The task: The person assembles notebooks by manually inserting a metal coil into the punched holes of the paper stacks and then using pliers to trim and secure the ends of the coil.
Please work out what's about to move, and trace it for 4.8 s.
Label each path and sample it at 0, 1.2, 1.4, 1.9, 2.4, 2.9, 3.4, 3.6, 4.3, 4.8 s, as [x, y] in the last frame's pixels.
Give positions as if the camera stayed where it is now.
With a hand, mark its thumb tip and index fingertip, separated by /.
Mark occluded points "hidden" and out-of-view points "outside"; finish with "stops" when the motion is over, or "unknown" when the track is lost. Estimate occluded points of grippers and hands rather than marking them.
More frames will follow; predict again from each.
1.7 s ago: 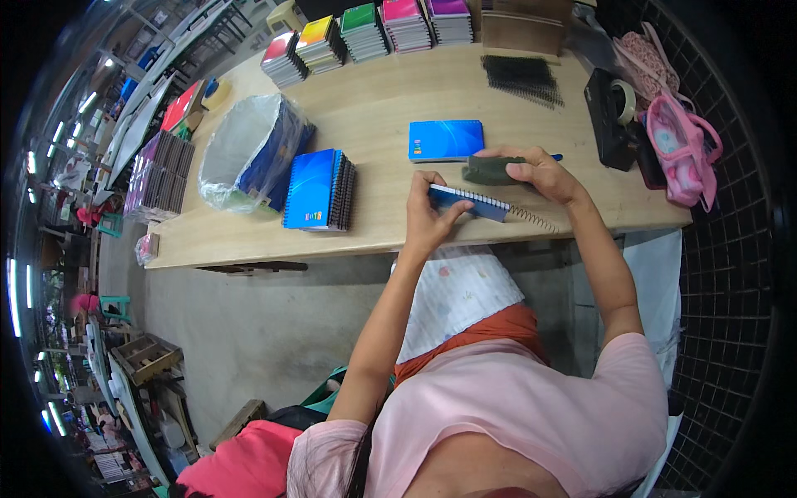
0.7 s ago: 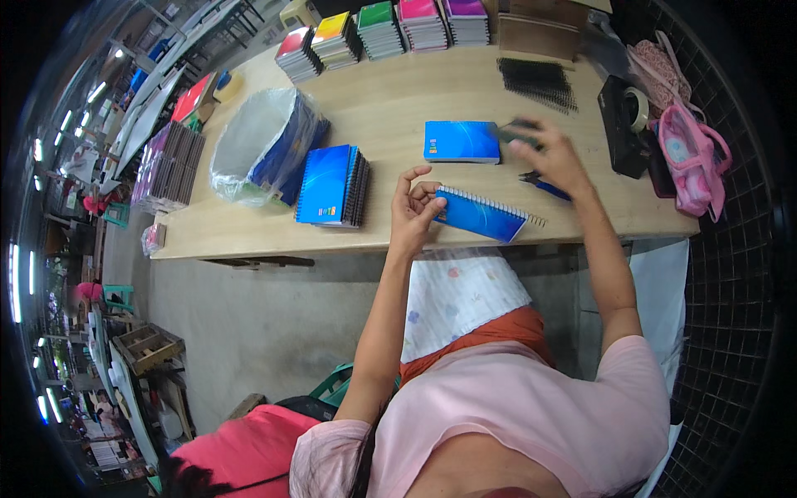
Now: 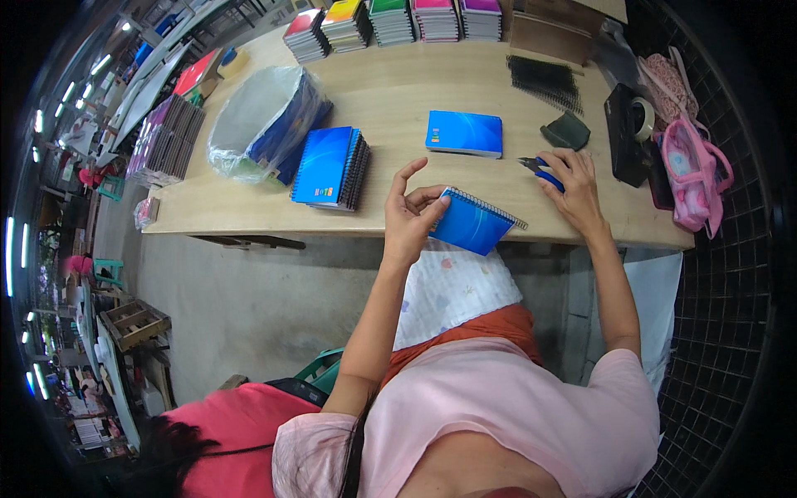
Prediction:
blue notebook: [472, 223] [457, 215] [470, 212] [434, 244] [433, 265] [432, 270] [438, 270] [440, 259] [257, 97] [323, 157]
blue-handled pliers: [543, 172] [517, 165] [523, 181] [481, 204] [442, 207] [457, 203] [449, 209] [468, 216] [553, 190] [540, 199]
metal spiral coil: [487, 207] [467, 192] [497, 189] [441, 220] [442, 251] [438, 251] [443, 248] [457, 244] [246, 78] [298, 165]
left hand: [449, 199]/[424, 161] [432, 201]/[392, 171] [482, 265]/[479, 256] [415, 219]/[416, 191] [412, 231]/[415, 192] [416, 233]/[410, 201] [421, 227]/[411, 198] [423, 220]/[414, 195] [226, 93]/[215, 91] [340, 187]/[342, 176]
right hand: [542, 184]/[543, 154] [503, 184]/[507, 155] [502, 198]/[512, 171] [461, 230]/[471, 194] [454, 212]/[446, 181] [466, 210]/[459, 183] [461, 214]/[450, 185] [467, 245]/[459, 214] [536, 206]/[532, 189] [523, 215]/[520, 196]

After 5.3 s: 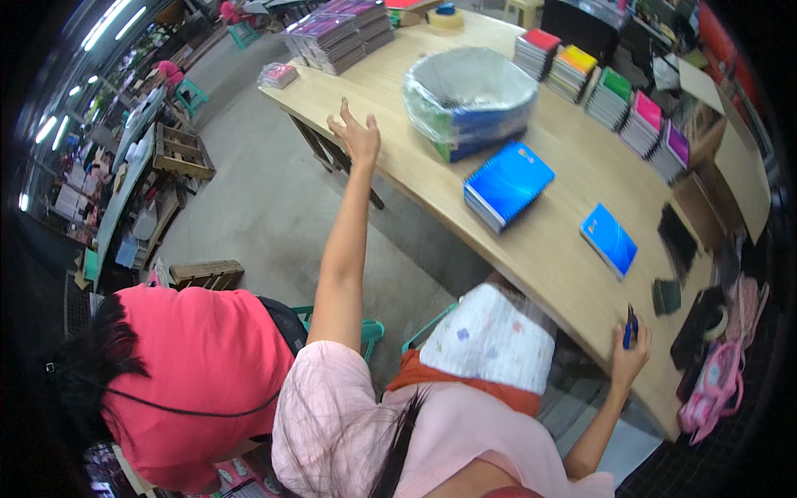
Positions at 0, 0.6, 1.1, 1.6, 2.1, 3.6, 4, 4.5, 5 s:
blue notebook: [609, 239] [609, 239] [609, 239] [609, 239] [609, 239] [609, 239] [607, 240] [604, 220] [578, 272]
blue-handled pliers: [630, 329] [630, 342] [624, 300] [622, 312] stops
left hand: [375, 115]/[349, 102] [361, 87]/[359, 78] [483, 128]/[490, 121] [501, 118]/[508, 140] [471, 116]/[496, 137] [498, 221]/[467, 192] [603, 212]/[591, 197] [593, 198]/[586, 183] [564, 259]/[576, 253]
right hand: [619, 328]/[636, 315] [618, 334]/[639, 319] [614, 289]/[634, 271] [548, 156]/[552, 171] [565, 144]/[556, 157] [578, 166]/[573, 168] [676, 278]/[676, 273] [668, 248]/[674, 245] [664, 254]/[671, 249]

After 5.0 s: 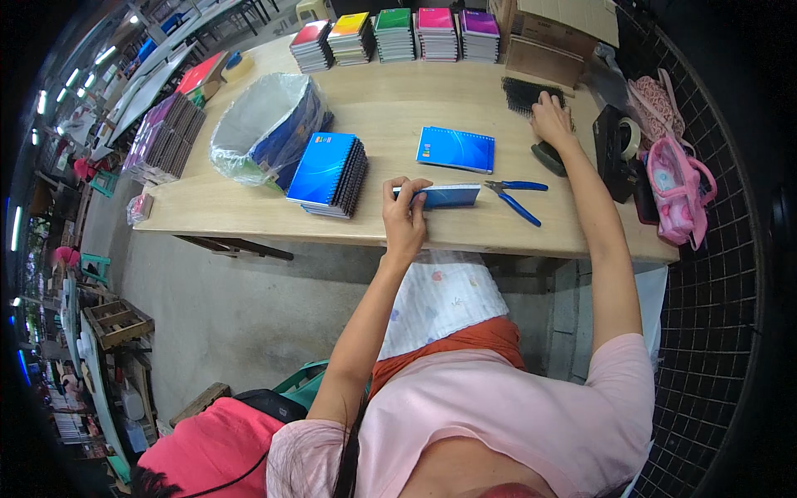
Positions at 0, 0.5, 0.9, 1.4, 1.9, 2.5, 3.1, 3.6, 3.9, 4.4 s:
dark green rubber pad: [547, 157] [547, 157] [547, 157] [547, 157] [547, 157] [547, 157] [535, 154] [467, 192] [465, 180] [458, 177]
metal spiral coil: hidden [519, 156] [502, 184] [504, 188] [509, 193] [501, 190] [498, 219] [482, 214] [475, 210] [468, 208]
left hand: [420, 194]/[426, 181] [433, 191]/[425, 184] [435, 189]/[429, 181] [435, 190]/[430, 181] [436, 191]/[431, 182] [437, 191]/[431, 185] [441, 204]/[423, 188] [444, 205]/[416, 185] [449, 208]/[419, 184] [443, 204]/[416, 170]
right hand: [535, 120]/[538, 111] [510, 159]/[501, 147] [494, 188]/[485, 179] [495, 191]/[488, 183] [484, 195]/[485, 186] [473, 195]/[476, 180] [535, 166]/[532, 148] [471, 183]/[464, 184] [468, 168]/[461, 177] [458, 176]/[457, 173]

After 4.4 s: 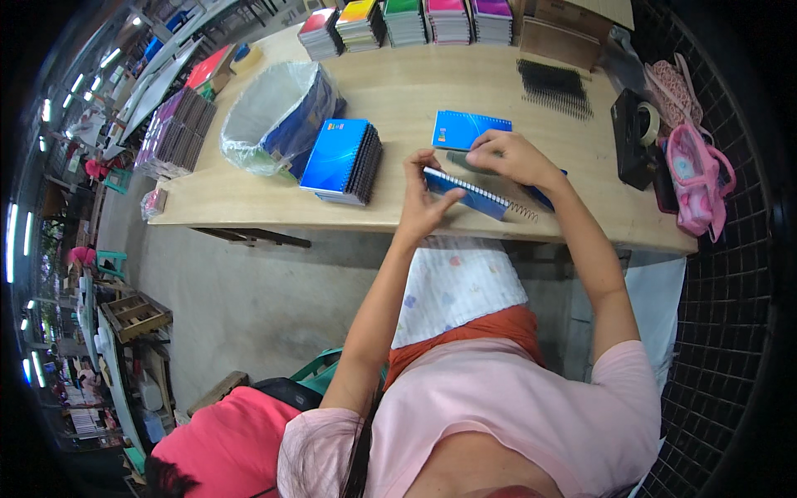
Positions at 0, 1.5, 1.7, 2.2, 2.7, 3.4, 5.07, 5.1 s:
blue notebook: [466, 194] [464, 221] [464, 222] [466, 230] [467, 236] stops
blue-handled pliers: [540, 193] [540, 193] [522, 178] [485, 191] [471, 192] [469, 195] [500, 203] [503, 192]
dark green rubber pad: [473, 162] [559, 138] stops
metal spiral coil: [484, 193] [466, 197] [472, 201] [474, 208] [478, 217] [476, 218] [469, 204] [471, 215]
left hand: [459, 190]/[431, 156] [445, 200]/[415, 160] [437, 202]/[409, 165] [444, 204]/[416, 162] [446, 207]/[418, 161] [443, 207]/[413, 162] [454, 195]/[449, 169] [453, 198]/[448, 171]
right hand: [473, 161]/[473, 158] [468, 199]/[474, 185] [518, 186]/[524, 164] [498, 197]/[494, 163] [491, 198]/[474, 176] [490, 204]/[475, 179] [479, 221]/[493, 188] [482, 217]/[496, 184]

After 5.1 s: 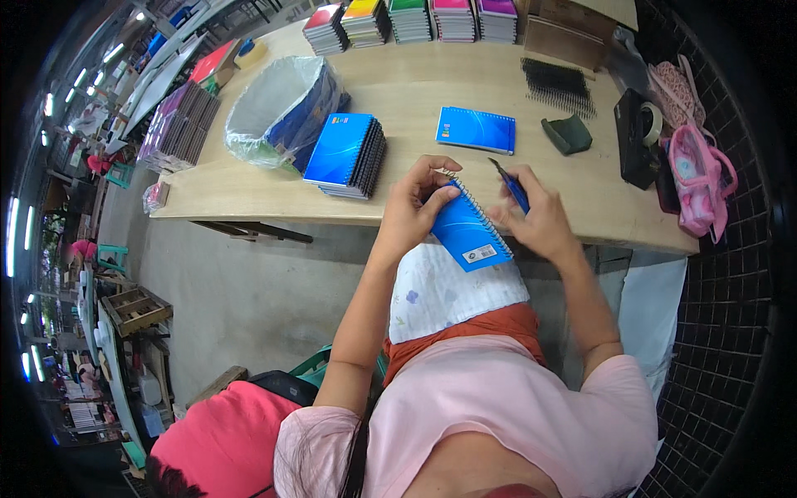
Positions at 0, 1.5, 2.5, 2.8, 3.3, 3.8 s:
blue notebook: [468, 232] [466, 238] [273, 96] [329, 136] [428, 158] [346, 146]
blue-handled pliers: [512, 186] [493, 185] [555, 188] [520, 190] [519, 173] [569, 185]
metal spiral coil: [478, 209] [478, 218] [268, 79] [299, 126] [393, 143] [319, 129]
left hand: [461, 191]/[456, 165] [456, 196]/[447, 173] [233, 93]/[219, 91] [279, 82]/[295, 83] [394, 152]/[381, 131] [313, 128]/[314, 124]
right hand: [489, 211]/[504, 179] [502, 188]/[492, 155] [548, 199]/[548, 182] [514, 202]/[509, 191] [496, 183]/[511, 162] [562, 193]/[575, 169]

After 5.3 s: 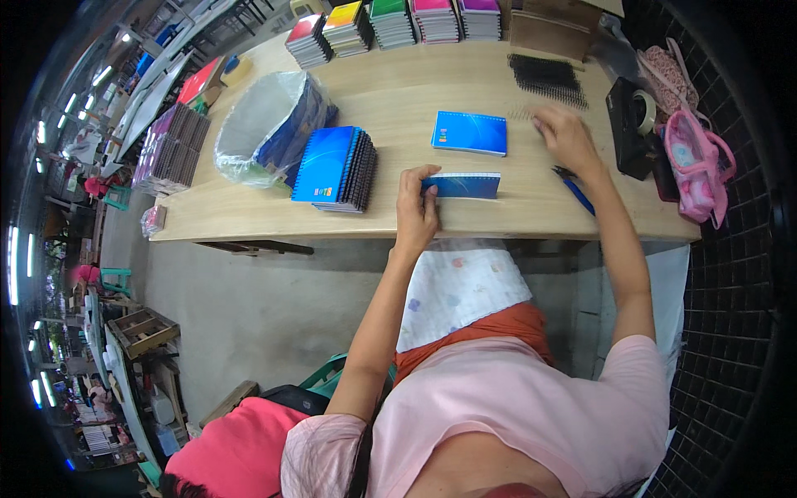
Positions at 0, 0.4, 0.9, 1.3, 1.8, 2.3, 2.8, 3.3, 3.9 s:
dark green rubber pad: [560, 132] [560, 132] [560, 132] [560, 132] [560, 132] [560, 132] [514, 182] [498, 182] [484, 158]
metal spiral coil: [528, 115] [524, 171] [523, 175] [524, 176] [516, 181] [518, 185] [530, 208] [506, 203] [496, 184]
left hand: [435, 188]/[437, 170] [447, 181]/[442, 173] [448, 180]/[442, 175] [448, 180]/[442, 174] [449, 181]/[443, 176] [450, 183]/[443, 176] [473, 189]/[449, 175] [476, 192]/[445, 171] [465, 187]/[440, 159]
right hand: [541, 122]/[532, 110] [522, 174]/[516, 162] [518, 181]/[511, 172] [510, 183]/[510, 174] [500, 185]/[503, 173] [507, 163]/[512, 142] [515, 169]/[501, 165] [501, 172]/[495, 169] [480, 157]/[476, 157]

